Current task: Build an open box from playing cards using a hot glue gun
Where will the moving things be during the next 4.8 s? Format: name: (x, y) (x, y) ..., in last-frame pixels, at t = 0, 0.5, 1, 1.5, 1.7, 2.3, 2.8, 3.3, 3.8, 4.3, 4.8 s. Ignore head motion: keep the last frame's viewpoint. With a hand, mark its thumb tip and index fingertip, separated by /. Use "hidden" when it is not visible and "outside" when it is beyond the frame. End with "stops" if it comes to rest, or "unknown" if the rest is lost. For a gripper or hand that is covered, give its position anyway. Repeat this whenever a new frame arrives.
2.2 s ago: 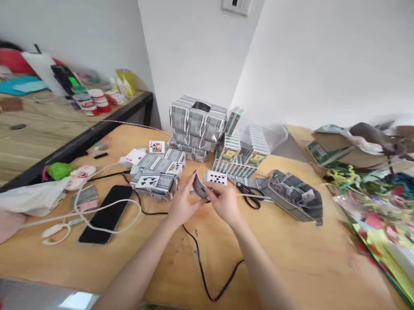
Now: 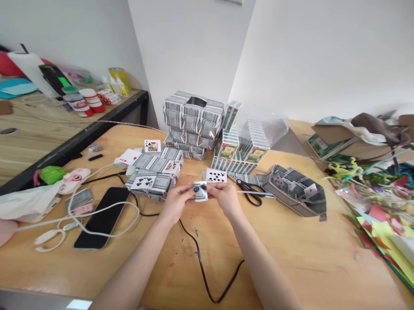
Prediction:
ten of spades playing card: (201, 191) (200, 192) (200, 192) (197, 195) (196, 196) (197, 194) (202, 189) (201, 189) (192, 183) (199, 191) (200, 194)
left hand: (200, 190)/(201, 185) (200, 190)/(201, 185) (200, 190)/(201, 187) (196, 188)/(197, 190) (191, 187)/(188, 200) (194, 186)/(195, 194) (202, 190)/(201, 195) (203, 191)/(205, 191) (189, 184)/(186, 174) (195, 186)/(200, 186) (194, 188)/(202, 184)
right hand: (204, 186)/(203, 186) (204, 187)/(203, 187) (203, 187)/(203, 190) (200, 191)/(202, 194) (198, 193)/(201, 198) (200, 190)/(203, 194) (206, 185)/(209, 188) (206, 186)/(209, 188) (210, 185)/(206, 182) (206, 186)/(207, 188) (205, 187)/(204, 188)

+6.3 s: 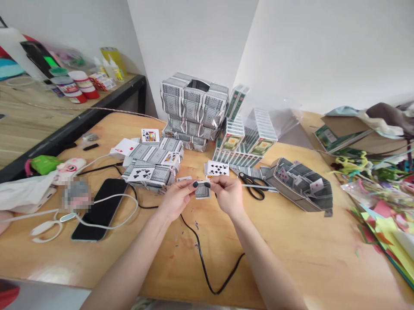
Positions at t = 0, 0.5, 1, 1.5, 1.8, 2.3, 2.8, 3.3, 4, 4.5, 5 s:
ten of spades playing card: (202, 189) (201, 190) (196, 191) (196, 193) (195, 192) (195, 193) (207, 187) (201, 185) (192, 180) (195, 183) (199, 185)
yellow hot glue gun: (235, 195) (235, 195) (235, 195) (235, 195) (235, 195) (235, 195) (235, 195) (232, 192) (229, 190) (235, 186) (233, 185)
left hand: (199, 185)/(200, 182) (198, 184)/(197, 183) (194, 183)/(193, 187) (190, 185)/(188, 192) (191, 183)/(189, 191) (192, 181)/(185, 195) (205, 198)/(205, 175) (196, 187)/(202, 171) (185, 178)/(187, 187) (187, 180)/(187, 190) (191, 182)/(191, 190)
right hand: (210, 184)/(209, 186) (208, 185)/(207, 187) (204, 187)/(203, 189) (201, 188)/(202, 194) (201, 187)/(201, 194) (200, 188)/(202, 192) (212, 180)/(214, 185) (210, 186)/(210, 189) (226, 199)/(240, 199) (232, 195)/(237, 195) (230, 198)/(239, 187)

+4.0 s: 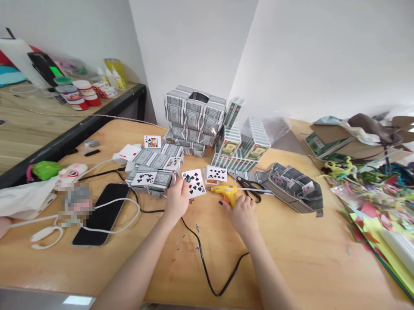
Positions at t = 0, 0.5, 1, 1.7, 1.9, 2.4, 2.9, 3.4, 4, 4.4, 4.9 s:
ten of spades playing card: (193, 183) (196, 186) (200, 188) (199, 188) (199, 188) (183, 181) (174, 173) (178, 173) (199, 185) stops
yellow hot glue gun: (228, 194) (234, 189) (232, 188) (233, 187) (233, 188) (233, 192) (239, 193) stops
small folded card strip: hidden hidden hidden hidden hidden hidden hidden hidden (198, 208) (200, 211) (211, 194)
left hand: (187, 182)/(188, 190) (188, 183)/(189, 193) (193, 186)/(192, 193) (192, 185)/(191, 192) (192, 186)/(191, 194) (172, 181)/(174, 191) (164, 176)/(170, 184) (169, 177)/(173, 186) (190, 187)/(194, 186) stops
right hand: (225, 202)/(238, 202) (231, 197)/(236, 198) (229, 201)/(237, 190) (233, 200)/(237, 189) (234, 199)/(238, 188) (227, 198)/(242, 195) (201, 200)/(193, 187) (201, 198)/(197, 196) (202, 207)/(200, 205) (205, 213)/(202, 206) (217, 188)/(218, 194)

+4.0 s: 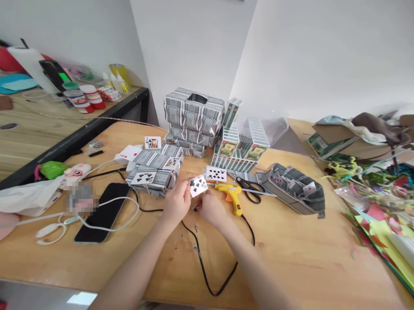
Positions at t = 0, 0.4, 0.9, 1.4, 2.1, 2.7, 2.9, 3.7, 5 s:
ten of spades playing card: (197, 185) (196, 184) (199, 185) (203, 190) (206, 196) (204, 202) (204, 203) (205, 205) hidden
small folded card strip: (197, 208) (199, 211) (208, 194) (215, 186) (215, 188) (212, 192) (212, 193) (211, 196) hidden
left hand: (187, 186)/(192, 186) (188, 185)/(190, 188) (190, 186)/(192, 188) (196, 188)/(198, 191) (197, 190)/(206, 187) (205, 196)/(201, 191) (206, 196)/(205, 192) (206, 199)/(203, 202) (197, 184)/(197, 193)
right hand: (200, 207)/(199, 205) (203, 213)/(201, 207) (214, 188)/(216, 194) (224, 184)/(224, 187) (223, 186)/(223, 190) (218, 192)/(217, 194) (219, 193)/(216, 195) (216, 195)/(215, 196) (231, 176)/(229, 174)

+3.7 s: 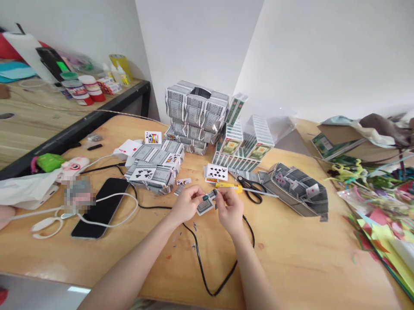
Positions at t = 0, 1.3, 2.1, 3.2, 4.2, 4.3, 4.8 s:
ten of spades playing card: (217, 172) (217, 172) (214, 173) (197, 182) (207, 187) (207, 188) (207, 191)
left hand: (206, 198)/(203, 201) (197, 182)/(197, 191) (193, 181)/(194, 191) (199, 187)/(202, 173) (203, 189)/(201, 182) (204, 189)/(202, 184) (202, 190)/(201, 186)
right hand: (217, 194)/(216, 195) (233, 175)/(231, 172) (220, 172)/(219, 174) (200, 194)/(202, 191) (215, 188)/(214, 189) (216, 189)/(216, 190) (216, 189)/(215, 192)

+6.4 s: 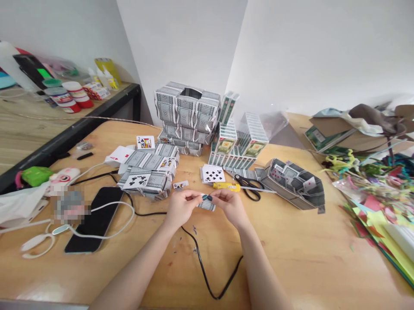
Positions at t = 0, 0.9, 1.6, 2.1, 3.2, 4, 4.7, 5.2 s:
ten of spades playing card: (207, 203) (204, 198) (200, 199) (198, 200) (210, 194) (211, 195) stops
left hand: (204, 198)/(205, 197) (202, 193)/(203, 198) (196, 192)/(197, 200) (192, 189)/(193, 202) (209, 199)/(207, 211) (211, 200)/(213, 210) (208, 206)/(208, 184) (208, 208)/(211, 184)
right hand: (211, 199)/(210, 198) (209, 198)/(210, 200) (205, 202)/(205, 204) (202, 201)/(204, 204) (215, 190)/(214, 197) (215, 195)/(214, 193) (213, 196)/(212, 195) (218, 200)/(209, 196)

